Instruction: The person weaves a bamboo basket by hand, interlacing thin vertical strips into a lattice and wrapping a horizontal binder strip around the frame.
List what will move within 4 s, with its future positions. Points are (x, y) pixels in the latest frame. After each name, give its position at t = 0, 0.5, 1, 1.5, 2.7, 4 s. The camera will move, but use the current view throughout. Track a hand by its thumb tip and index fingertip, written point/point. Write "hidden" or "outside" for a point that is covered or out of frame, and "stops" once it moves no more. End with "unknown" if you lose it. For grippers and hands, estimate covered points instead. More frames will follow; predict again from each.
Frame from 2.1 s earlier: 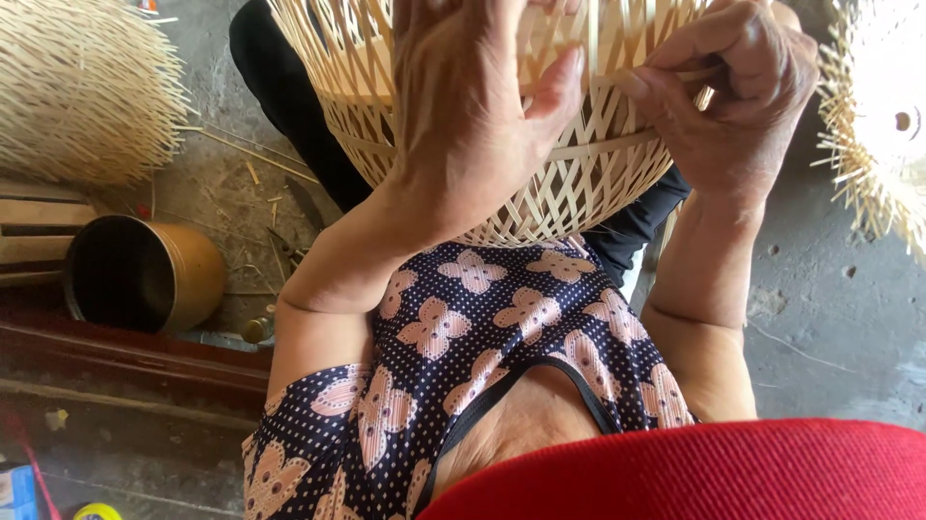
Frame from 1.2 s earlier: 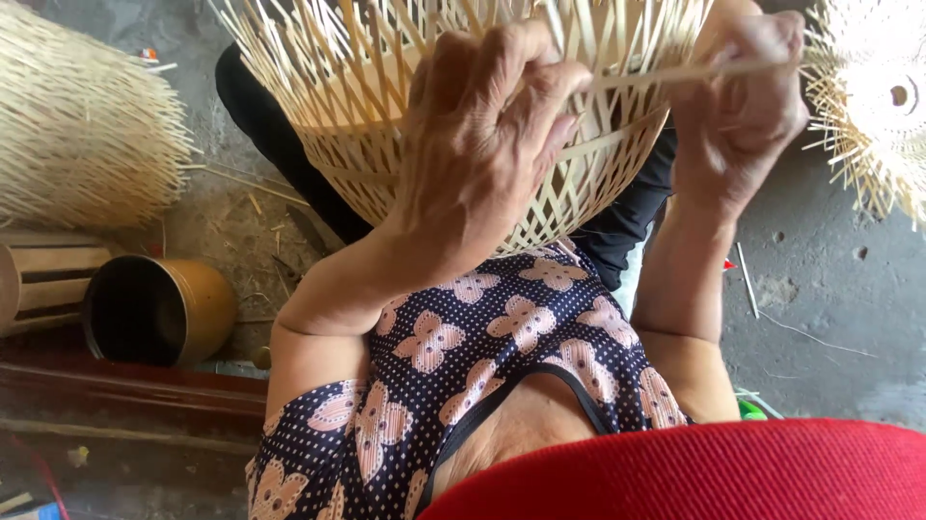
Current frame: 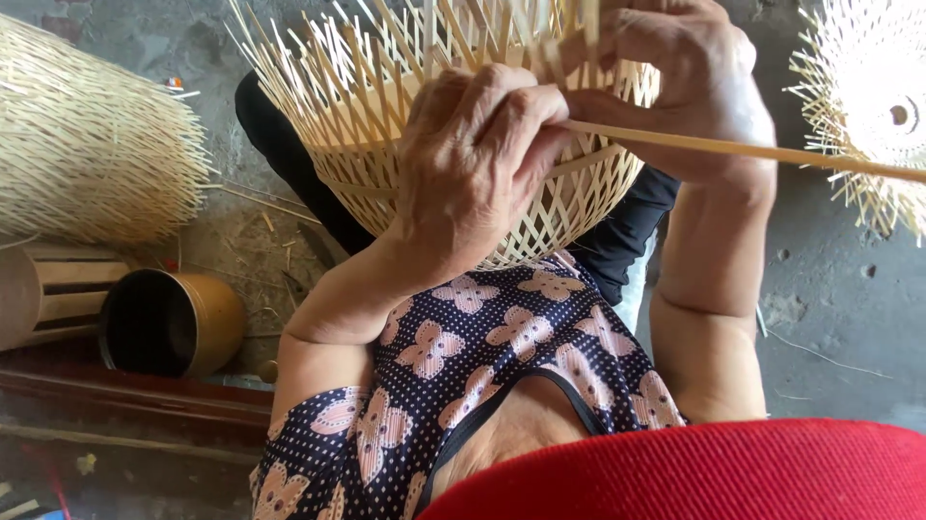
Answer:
open-lattice bamboo basket: (466, 127) (462, 128) (475, 124) (475, 145) (484, 153) (470, 135)
long bamboo binder strip: (738, 149) (677, 48) (624, 85) (615, 92) (575, 132) (711, 99)
left hand: (568, 120)/(543, 116) (535, 103)/(543, 88) (537, 64)/(523, 50) (274, 86)/(244, 62) unknown
right hand: (556, 103)/(583, 69) (611, 104)/(636, 95) (603, 109)/(620, 102) (624, 80)/(657, 84) (567, 129)/(592, 125) (680, 125)/(687, 115)

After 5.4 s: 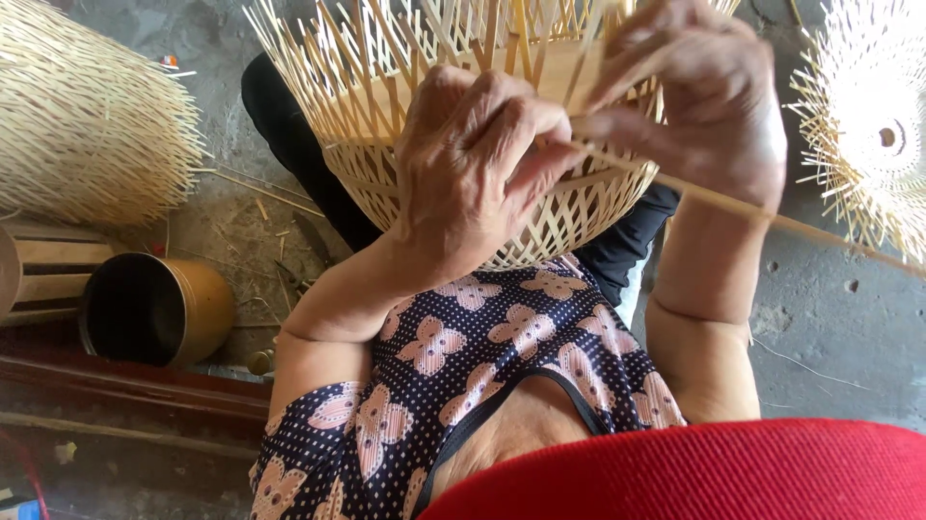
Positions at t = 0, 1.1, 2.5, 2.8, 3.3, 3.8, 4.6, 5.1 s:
open-lattice bamboo basket: (480, 127) (491, 117) (484, 138) (506, 116) (525, 99) (528, 97) (551, 107) (552, 64)
long bamboo binder strip: (738, 208) (643, 105) (480, 167) (505, 139) (529, 119) (519, 124) (528, 118) (584, 95)
left hand: (580, 136)/(545, 127) (561, 79)/(542, 84) (380, 145)/(321, 61) (360, 113)/(310, 62) (418, 96)/(397, 73) (417, 102)/(408, 96) (486, 94)/outside (539, 67)/(521, 25)
right hand: (576, 124)/(602, 105) (633, 104)/(653, 90) (494, 182)/(499, 160) (522, 166)/(516, 137) (531, 155)/(534, 122) (524, 160)/(526, 128) (530, 159)/(531, 129) (591, 131)/(604, 105)

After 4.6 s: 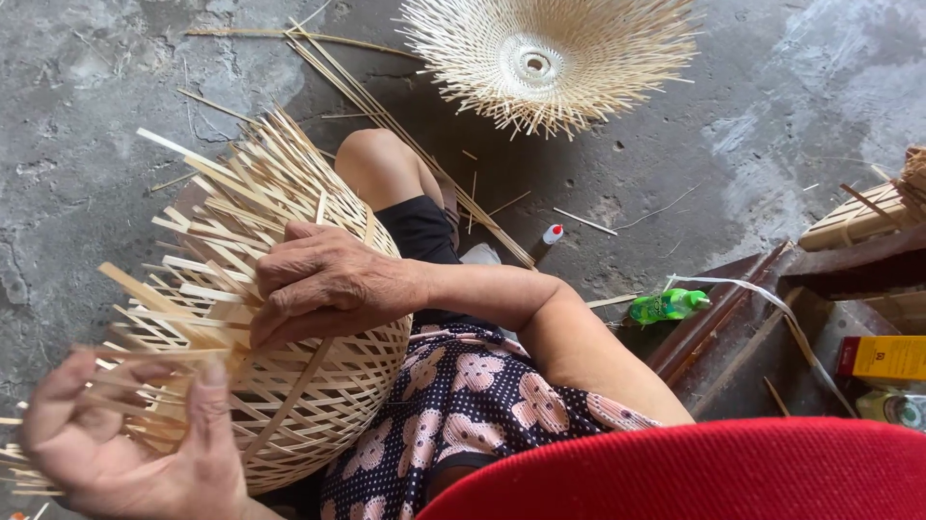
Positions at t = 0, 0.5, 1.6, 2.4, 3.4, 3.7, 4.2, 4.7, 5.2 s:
open-lattice bamboo basket: (260, 321) (239, 294) (239, 369) (239, 366) (227, 375) (239, 363) (245, 357) (253, 351) (256, 346)
long bamboo binder strip: (249, 347) (290, 274) (303, 301) (321, 268) (368, 302) (332, 264) (297, 284) (315, 267) (317, 266)
left hand: (212, 362)/(87, 358) (228, 311)/(176, 320) (246, 350)/(132, 386) (289, 334)/(249, 340) (287, 334)/(261, 354) (282, 333)/(256, 346) (260, 325)/(240, 346) (221, 338)/(178, 349) (228, 349)/(178, 360)
right hand: (281, 360)/(259, 348) (323, 279)/(302, 270) (298, 302)/(294, 292) (321, 259)/(323, 231) (269, 332)/(268, 320) (313, 309)/(313, 293) (306, 276)/(304, 259) (310, 265)/(324, 250) (312, 264)/(328, 247)

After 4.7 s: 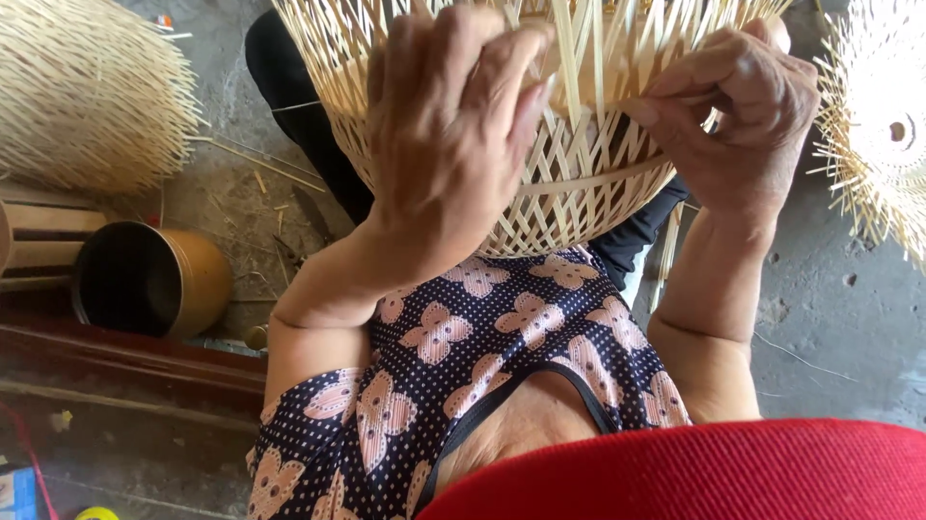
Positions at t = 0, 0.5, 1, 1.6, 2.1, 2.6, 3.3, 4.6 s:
open-lattice bamboo basket: (521, 108) (526, 108) (520, 114) (520, 107) (519, 105) (541, 103) (524, 93) (528, 106)
long bamboo binder strip: (637, 105) (638, 106) (635, 116) (635, 107) (663, 97) (732, 98) (656, 107) (685, 130)
left hand: (538, 67)/(527, 32) (519, 83)/(513, 41) (548, 87)/(528, 63) (566, 81)/(548, 67) (599, 80)/(608, 22) (571, 127)/(575, 97) (311, 90)/(277, 35) (538, 125)/(521, 98)
right hand: (634, 98)/(668, 102) (634, 99)/(675, 104) (632, 108)/(669, 108) (627, 108)/(665, 105) (620, 98)/(661, 101) (810, 109)/(813, 82) (755, 89)/(796, 33) (607, 89)/(635, 53)

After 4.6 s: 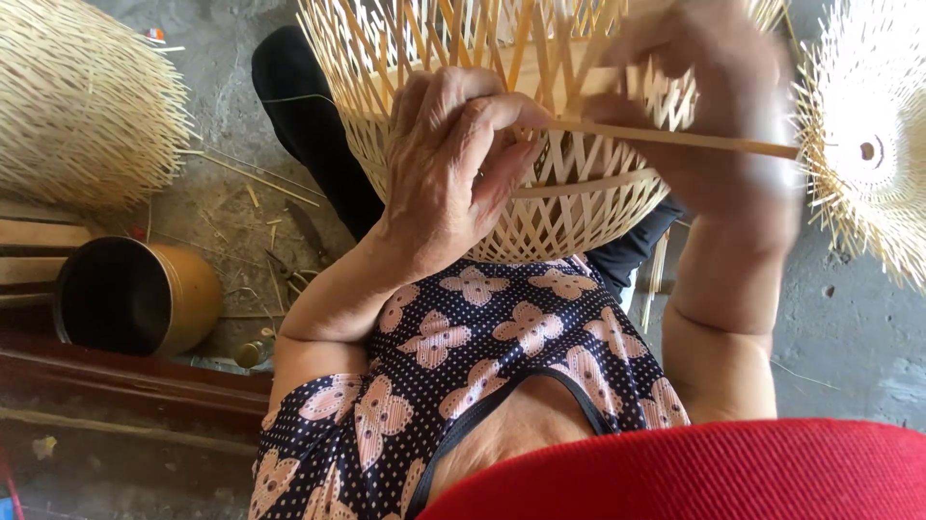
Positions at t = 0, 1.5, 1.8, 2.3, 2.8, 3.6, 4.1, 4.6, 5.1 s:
open-lattice bamboo basket: (528, 116) (519, 117) (507, 114) (508, 115) (510, 113) (514, 114) (506, 121) (510, 120) (499, 106)
long bamboo binder strip: (673, 139) (669, 147) (657, 172) (659, 167) (645, 89) (624, 92) (598, 104) (607, 97) (605, 89)
left hand: (536, 134)/(522, 108) (541, 135)/(519, 110) (543, 138)/(515, 108) (552, 144)/(515, 117) (533, 123)/(511, 113) (539, 87)/(511, 86) (560, 73)/(538, 2) unknown
right hand: (601, 101)/(626, 69) (562, 110)/(602, 75) (567, 123)/(597, 85) (549, 135)/(574, 96) (554, 137)/(562, 121) (625, 85)/(646, 85) (604, 102)/(618, 95) (607, 107)/(621, 99) (626, 96)/(628, 89)

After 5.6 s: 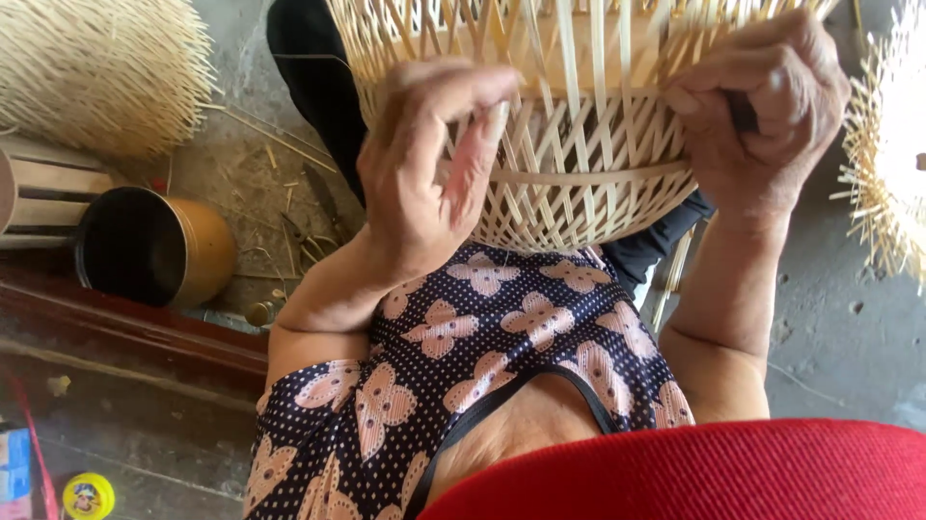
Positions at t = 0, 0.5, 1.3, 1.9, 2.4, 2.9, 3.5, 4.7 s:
open-lattice bamboo basket: (557, 101) (547, 109) (536, 106) (538, 100) (540, 84) (549, 90) (539, 92) (536, 93)
long bamboo binder strip: (658, 92) (650, 98) (647, 91) (645, 88) (699, 77) (703, 109) (702, 115) (693, 137)
right hand: (667, 83)/(688, 81) (660, 90)/(688, 84) (654, 84)/(680, 81) (637, 85)/(667, 86) (748, 77)/(787, 53) (695, 59)/(703, 27) (670, 68)/(698, 39) (631, 84)/(661, 50)

